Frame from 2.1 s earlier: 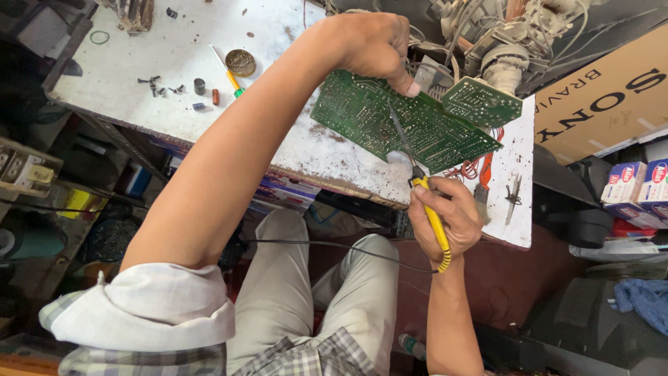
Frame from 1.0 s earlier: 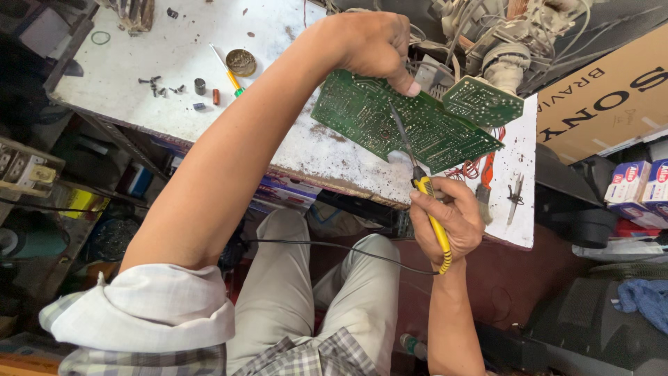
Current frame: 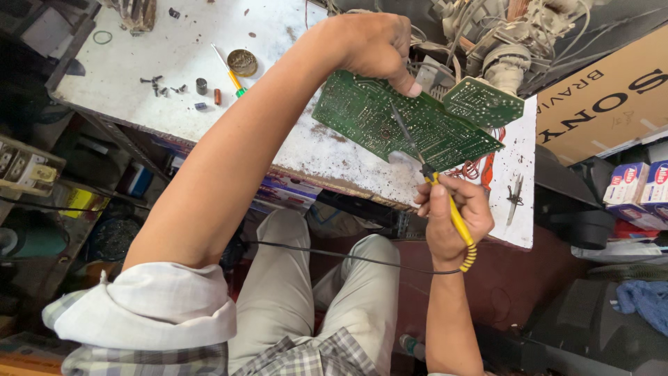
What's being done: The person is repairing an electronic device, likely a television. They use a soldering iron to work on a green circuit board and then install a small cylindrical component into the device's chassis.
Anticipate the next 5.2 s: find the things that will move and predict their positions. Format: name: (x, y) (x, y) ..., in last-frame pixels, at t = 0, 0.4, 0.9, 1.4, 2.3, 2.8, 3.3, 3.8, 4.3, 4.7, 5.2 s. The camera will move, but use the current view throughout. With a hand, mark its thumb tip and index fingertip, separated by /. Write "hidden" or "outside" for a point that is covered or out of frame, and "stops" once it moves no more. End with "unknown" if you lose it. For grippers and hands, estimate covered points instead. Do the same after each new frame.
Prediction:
yellow-handled soldering iron: (435, 181) (439, 180) (446, 173) (451, 156) (437, 176) (431, 177) (418, 185) (440, 206) (458, 228) (478, 269) (473, 282)
large green and tan circuit board: (403, 121) (403, 122) (402, 121) (400, 119) (402, 118) (399, 118) (403, 119) (400, 118) (397, 117) (374, 126) (346, 138)
left hand: (412, 96)/(377, 75) (411, 97)/(380, 76) (411, 96)/(383, 74) (409, 94)/(380, 72) (408, 94)/(377, 72) (408, 95)/(378, 69) (412, 95)/(387, 70) stops
right hand: (440, 187)/(444, 180) (447, 184)/(449, 177) (452, 172)/(453, 169) (453, 146)/(454, 151) (444, 181)/(446, 179) (430, 180)/(438, 176) (413, 186)/(419, 183) (444, 209)/(450, 209) (473, 233)/(471, 232) (489, 275)/(476, 272) (482, 282)/(472, 283)

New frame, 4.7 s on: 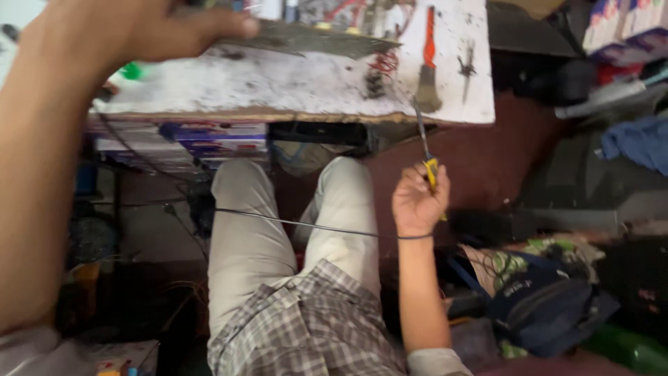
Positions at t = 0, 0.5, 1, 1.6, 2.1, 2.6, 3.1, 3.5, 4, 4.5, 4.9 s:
yellow-handled soldering iron: (431, 166) (428, 181) (406, 180) (272, 199) (45, 223) outside outside outside stops
large green and tan circuit board: (278, 39) (257, 66) (270, 69) (251, 67) stops
teal cylindrical capacitor: hidden (97, 105) (97, 105) (97, 105) (97, 105) (97, 105) (97, 105) (97, 105) (124, 143) (148, 162) (154, 172)
right hand: (445, 170)/(431, 171) (439, 179)/(429, 183) (417, 172)/(409, 186) (269, 213)/(268, 193) (38, 273)/(8, 225) (177, 223)/(167, 216) (189, 211)/(182, 203) (173, 218)/(166, 211) (149, 191)/(144, 172) (118, 184)/(115, 162) (125, 195)/(122, 176)

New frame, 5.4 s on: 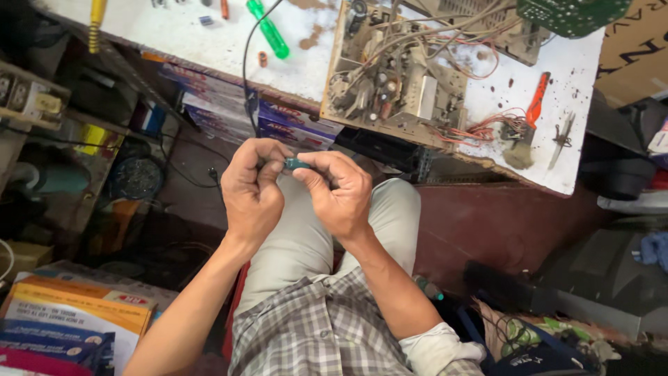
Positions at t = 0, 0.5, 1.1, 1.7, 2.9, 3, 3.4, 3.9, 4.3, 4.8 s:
yellow-handled soldering iron: (98, 8) hidden hidden outside outside (283, 42) (275, 104) (270, 101) stops
teal cylindrical capacitor: (296, 164) (313, 155) (274, 146) (124, 162) (217, 43) (218, 45) (222, 49) stops
left hand: (272, 162)/(279, 158) (277, 151)/(285, 148) (251, 157)/(255, 145) (98, 169)/(94, 150) (197, 44)/(196, 31) (199, 44)/(199, 32) (210, 53)/(205, 37) (212, 56)/(204, 42) stops
right hand: (298, 169)/(302, 158) (312, 164)/(317, 152) (265, 155)/(265, 144) (113, 41)/(83, 5) (309, 21)/outside (310, 64)/(294, 41) (285, 114)/(289, 103) (279, 110)/(281, 101) stops

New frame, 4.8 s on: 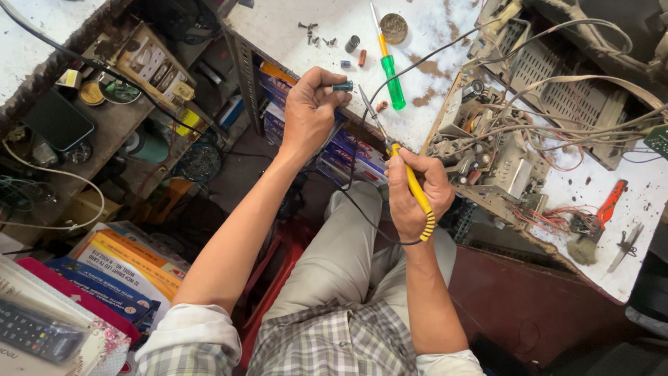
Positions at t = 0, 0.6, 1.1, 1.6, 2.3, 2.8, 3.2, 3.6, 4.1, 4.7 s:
yellow-handled soldering iron: (398, 153) (396, 151) (396, 152) (312, 50) outside stops
teal cylindrical capacitor: (342, 87) (342, 87) (342, 87) (251, 133) (308, 123) (401, 18) (396, 22) (399, 23) (406, 19) (463, 68)
left hand: (343, 94)/(344, 82) (343, 95)/(343, 82) (343, 93)/(344, 81) (251, 143)/(244, 134) (315, 130)/(304, 109) (341, 124)/(328, 91) (329, 116)/(318, 91) (320, 115)/(312, 95) (311, 124)/(302, 105) (377, 192)/(371, 170)
right hand: (396, 159)/(401, 153) (396, 157)/(401, 154) (395, 156)/(401, 152) (295, 76)/(301, 56) (324, 117)/(311, 110) (402, 4)/outside (396, 10)/(398, 10) (400, 18)/(399, 9) (411, 7)/outside (478, 68)/(472, 50)

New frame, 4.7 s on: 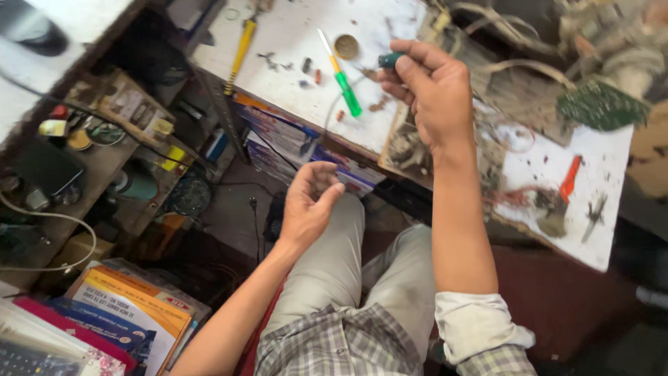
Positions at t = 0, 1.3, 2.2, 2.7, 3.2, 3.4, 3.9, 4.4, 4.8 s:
large green and tan circuit board: (420, 148) (462, 154) (457, 152) (461, 161) (468, 157) (461, 153) (455, 149) (460, 148) (462, 148)
teal cylindrical capacitor: (390, 61) (539, 206) (571, 193) (604, 189) (573, 156) (563, 156) (562, 157) stops
bundle of dusty grey wires: (501, 104) (501, 104) (501, 104) (501, 104) (501, 104) (501, 104) (501, 104) (525, 129) (539, 163)
left hand: (342, 185)/(334, 166) (442, 193)/(421, 184) (446, 200)/(422, 190) (455, 222)/(426, 222) (485, 177)/(460, 141) (481, 176)/(449, 131) (477, 175)/(443, 124) (482, 172)/(458, 138) (481, 171)/(464, 152)
right hand: (401, 59)/(395, 45) (543, 214)/(543, 202) (571, 203)/(576, 194) (595, 191)/(605, 180) (565, 158)/(577, 154) (554, 159)/(563, 158) (530, 151)/(549, 133) (519, 129)/(513, 124) (534, 163)/(530, 157)

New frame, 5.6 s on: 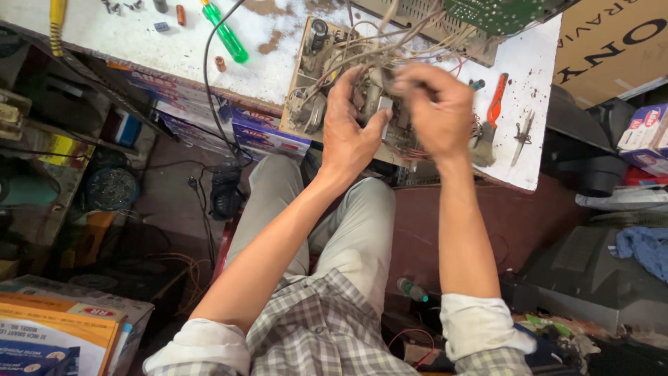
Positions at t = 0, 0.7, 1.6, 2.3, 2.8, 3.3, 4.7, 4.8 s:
large green and tan circuit board: (357, 92) (357, 94) (364, 90) (349, 85) (354, 80) (347, 81) stops
teal cylindrical capacitor: (477, 85) (477, 85) (477, 85) (482, 91) (500, 106) (390, 160) (393, 153) (383, 153)
bundle of dusty grey wires: (407, 63) (444, 76) (394, 43) stops
left hand: (386, 114)/(356, 72) (372, 137)/(390, 111) (368, 160)/(385, 145) (362, 149)/(373, 140) (361, 153)/(379, 133) (363, 150)/(376, 132) (359, 146)/(374, 138) (360, 146)/(374, 137)
right hand: (403, 86)/(403, 77) (456, 58)/(452, 58) (500, 124)/(496, 121) (481, 101)/(499, 90) (494, 112)/(510, 107) (403, 171)/(402, 154) (403, 168)/(404, 150) (398, 169)/(399, 150)

